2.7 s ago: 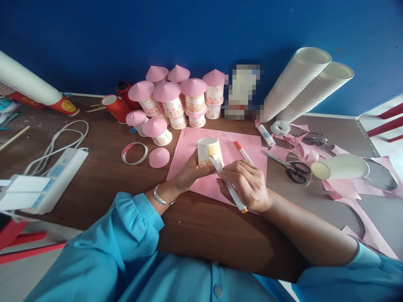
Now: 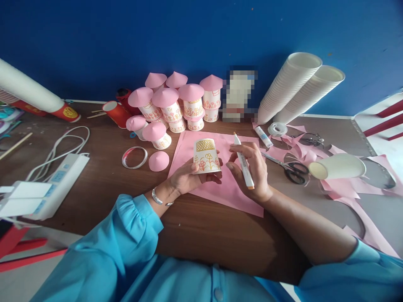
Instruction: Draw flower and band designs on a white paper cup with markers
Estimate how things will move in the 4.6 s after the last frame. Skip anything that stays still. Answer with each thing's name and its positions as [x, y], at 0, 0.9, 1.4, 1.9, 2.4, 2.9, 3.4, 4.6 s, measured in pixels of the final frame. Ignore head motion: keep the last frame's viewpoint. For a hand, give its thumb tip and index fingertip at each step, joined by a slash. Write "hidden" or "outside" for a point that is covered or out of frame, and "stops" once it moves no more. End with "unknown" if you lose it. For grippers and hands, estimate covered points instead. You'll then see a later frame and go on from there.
white paper cup with flower drawings: [207, 156] [209, 165] stops
white marker with orange end: [243, 162] [253, 155] [249, 152] stops
left hand: [199, 165]/[216, 156] [208, 169]/[220, 165] [215, 173]/[223, 167] stops
right hand: [227, 162]/[228, 148] [238, 151]/[241, 159] [239, 148]/[240, 156] [237, 149]/[240, 157] [239, 148]/[240, 157] [238, 148]/[240, 157] [238, 148]/[240, 156] [235, 150]/[238, 158]

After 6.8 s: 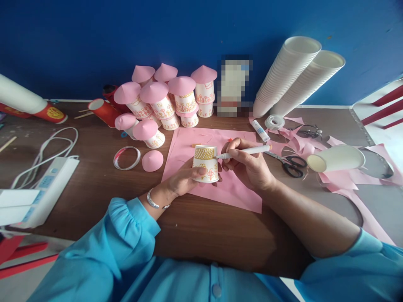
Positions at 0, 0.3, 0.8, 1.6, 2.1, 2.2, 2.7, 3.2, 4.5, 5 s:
white paper cup with flower drawings: [205, 164] [205, 164] [205, 164] [205, 163] [205, 164] [205, 164] [205, 164] [205, 163] [202, 155] [206, 156]
white marker with orange end: [242, 152] [245, 150] [255, 143] [247, 154] [248, 151] [249, 151] [247, 151] [248, 150] [232, 154] [234, 157]
left hand: [207, 170]/[219, 164] [206, 170]/[218, 162] [206, 171]/[217, 166] [206, 169]/[218, 164] [206, 170]/[217, 160] [206, 171]/[216, 160] [206, 171]/[217, 162] [207, 170]/[216, 163] [202, 162]/[208, 150] [199, 160]/[214, 156]
right hand: [228, 150]/[231, 157] [230, 148]/[232, 155] [245, 132]/[237, 130] [229, 150]/[232, 157] [233, 145]/[235, 152] [233, 144]/[235, 152] [232, 145]/[233, 153] [236, 141]/[235, 151] [208, 177]/[220, 140] [210, 175]/[221, 142]

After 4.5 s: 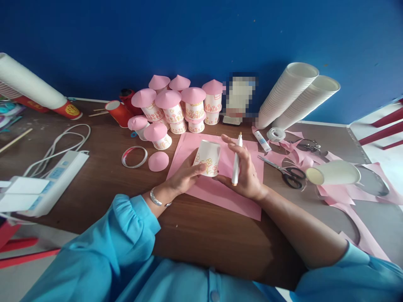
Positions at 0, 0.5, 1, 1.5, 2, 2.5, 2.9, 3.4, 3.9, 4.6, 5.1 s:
white marker with orange end: [237, 159] [238, 162] [252, 161] [250, 174] [244, 181] [242, 178] [243, 176] [248, 172] [248, 173] [245, 176] [247, 178]
left hand: [209, 164]/[213, 155] [206, 162]/[219, 161] [217, 164]/[205, 150] [215, 163]/[215, 155] [221, 166]/[211, 155] [222, 168]/[212, 156] [217, 167]/[213, 153] [213, 167]/[215, 153] [207, 167]/[218, 157] [204, 163]/[215, 158] [205, 161]/[214, 158]
right hand: [212, 179]/[227, 146] [214, 178]/[227, 148] [240, 155]/[233, 144] [233, 167]/[235, 164] [229, 169]/[227, 169] [226, 168]/[226, 168] [229, 164]/[229, 167] [232, 161]/[234, 164] [233, 162]/[235, 165] [229, 166]/[230, 168] [230, 168]/[231, 170]

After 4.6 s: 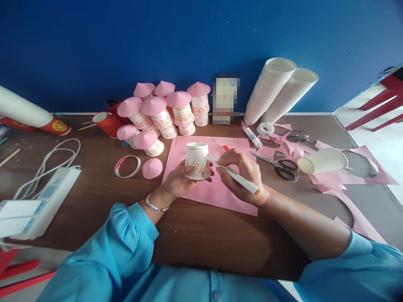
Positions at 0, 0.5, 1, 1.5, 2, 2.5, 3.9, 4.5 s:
white marker with orange end: [235, 175] [236, 177] [227, 187] [226, 185] [225, 186] [223, 188] [231, 181] [232, 178]
left hand: [194, 167]/[206, 160] [195, 165]/[205, 160] [207, 169]/[204, 158] [211, 171]/[205, 158] [208, 170]/[205, 158] [206, 169]/[204, 157] [195, 167]/[207, 162] [193, 166]/[206, 160]
right hand: [219, 167]/[220, 169] [220, 169]/[220, 171] [212, 178]/[207, 173] [212, 175]/[207, 172] [211, 177]/[206, 175] [210, 179]/[205, 177] [216, 169]/[216, 171] [217, 169]/[218, 172]

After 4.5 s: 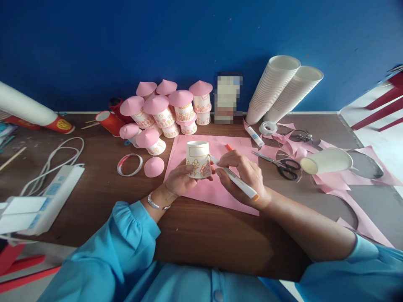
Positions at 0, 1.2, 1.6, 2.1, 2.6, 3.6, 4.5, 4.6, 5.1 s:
left hand: [195, 165]/[208, 159] [206, 168]/[209, 158] [208, 169]/[209, 161] [208, 170]/[210, 163] [208, 169]/[210, 161] [210, 170]/[211, 164] [206, 168]/[209, 162] [206, 168]/[209, 162] [211, 171]/[209, 161]
right hand: [219, 168]/[220, 171] [219, 187]/[214, 156] [219, 173]/[217, 167] [218, 169]/[215, 166] [219, 171]/[216, 168] [218, 172]/[212, 166] [218, 171]/[211, 166] [218, 171]/[211, 166] [217, 174]/[210, 167]

